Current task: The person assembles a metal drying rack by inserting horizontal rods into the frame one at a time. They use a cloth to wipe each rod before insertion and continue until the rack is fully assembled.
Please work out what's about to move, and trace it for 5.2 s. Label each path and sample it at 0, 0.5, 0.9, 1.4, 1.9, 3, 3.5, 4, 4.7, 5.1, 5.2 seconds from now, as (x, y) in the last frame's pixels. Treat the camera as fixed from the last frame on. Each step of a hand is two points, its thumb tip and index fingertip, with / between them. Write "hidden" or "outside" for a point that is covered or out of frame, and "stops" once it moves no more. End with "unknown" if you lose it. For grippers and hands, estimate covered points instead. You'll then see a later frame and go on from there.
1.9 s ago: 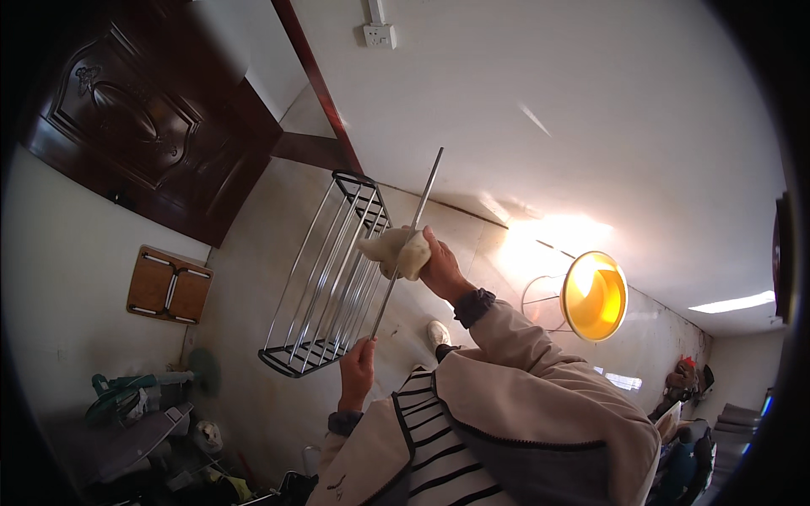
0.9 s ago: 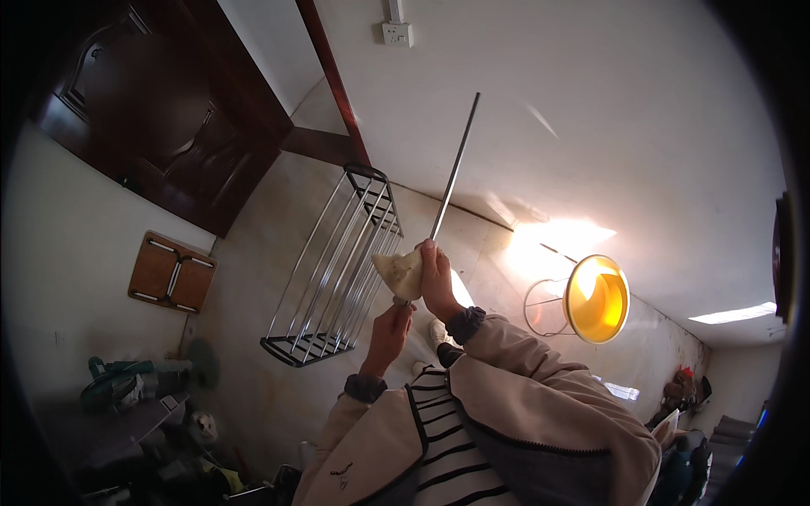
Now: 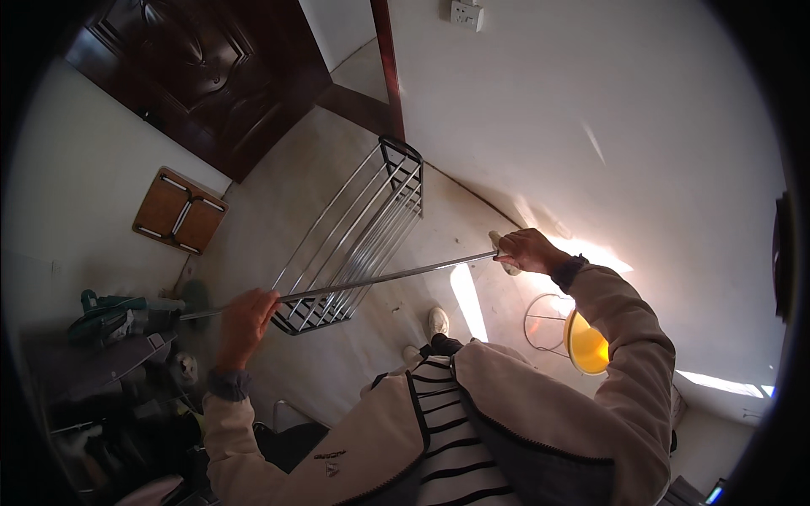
thin silver metal rod: (354, 283) (360, 189) (408, 217) (350, 260) (302, 222) (351, 232) (335, 226) (349, 230) (350, 230) (342, 233) (337, 234)
pale yellow cloth: (505, 253) (481, 229) (409, 208) (465, 150) (400, 205) (410, 195) (421, 204) (385, 220) stops
left hand: (279, 304)/(276, 296) (310, 294)/(307, 286) (373, 262)/(368, 255) (304, 295)/(303, 288) (275, 273)/(271, 266) (340, 236)/(336, 231) (330, 242)/(329, 237) (328, 250)/(328, 247) (334, 244)/(334, 241) stops
right hand: (496, 261)/(498, 247) (507, 200)/(485, 211) (438, 183)/(420, 190) (491, 130)/(479, 136) (412, 163)/(406, 174) (409, 164)/(407, 174) (414, 180)/(412, 186) (376, 200)/(376, 208) stops

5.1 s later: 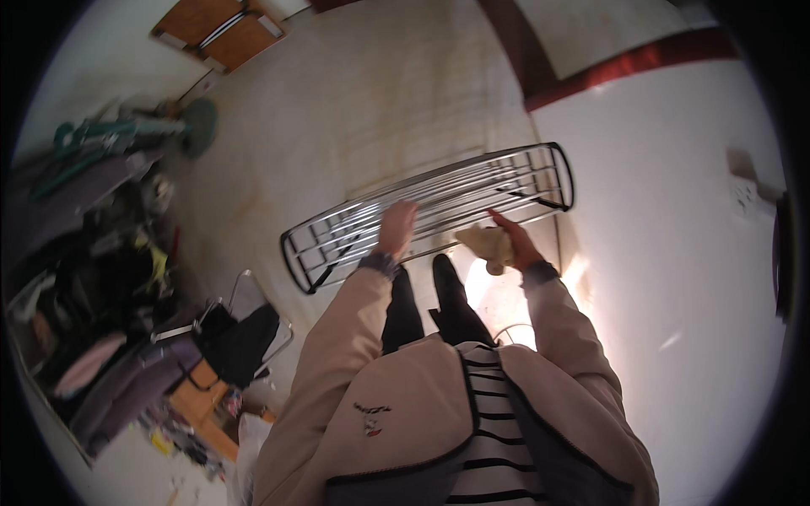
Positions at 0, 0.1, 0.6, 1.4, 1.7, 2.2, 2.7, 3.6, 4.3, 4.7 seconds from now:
pale yellow cloth: (487, 247) (488, 247) (487, 246) (480, 245) (451, 235) (457, 218) (457, 218) (561, 282) (365, 280) (289, 330)
left hand: (415, 212)/(417, 206) (417, 212)/(418, 206) (419, 211)/(420, 205) (273, 250)/(273, 243) (289, 257)/(299, 255) (299, 250)/(308, 250) (298, 251)/(307, 250) (282, 280)/(291, 283) (367, 299)/(378, 283) (289, 350)/(296, 335)
right hand: (496, 215)/(481, 218) (497, 215)/(484, 214) (493, 216)/(483, 210) (452, 223)/(446, 205) (425, 217)/(421, 201) (428, 210)/(429, 210) (426, 209)/(428, 210) (557, 252)/(553, 251) (379, 274)/(360, 255) (296, 327)/(286, 314)

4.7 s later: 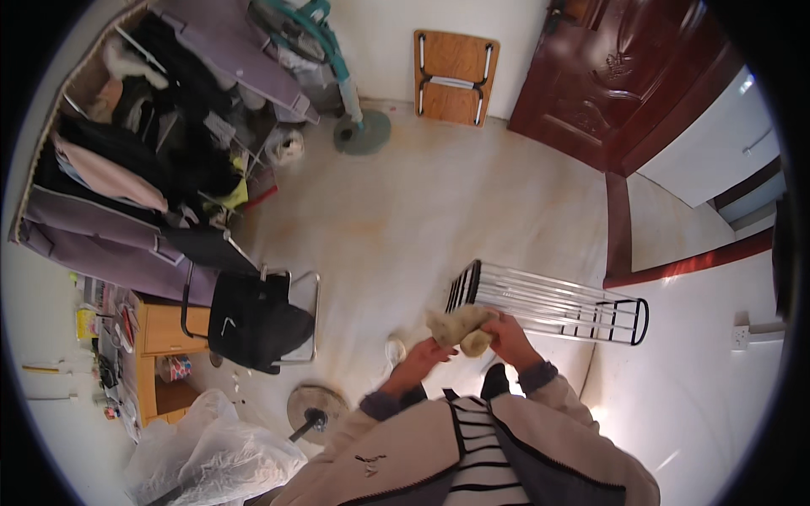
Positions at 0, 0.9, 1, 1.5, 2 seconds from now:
pale yellow cloth: (461, 328) (362, 221) (353, 202) (339, 148) (345, 109)
left hand: (443, 346)/(451, 339) (334, 210)/(346, 209) (343, 193)/(348, 194) (325, 138)/(331, 140) (332, 114)/(339, 114)
right hand: (482, 326)/(471, 313) (402, 216)/(395, 203) (390, 197)/(394, 186) (348, 146)/(351, 151) (368, 90)/(359, 93)

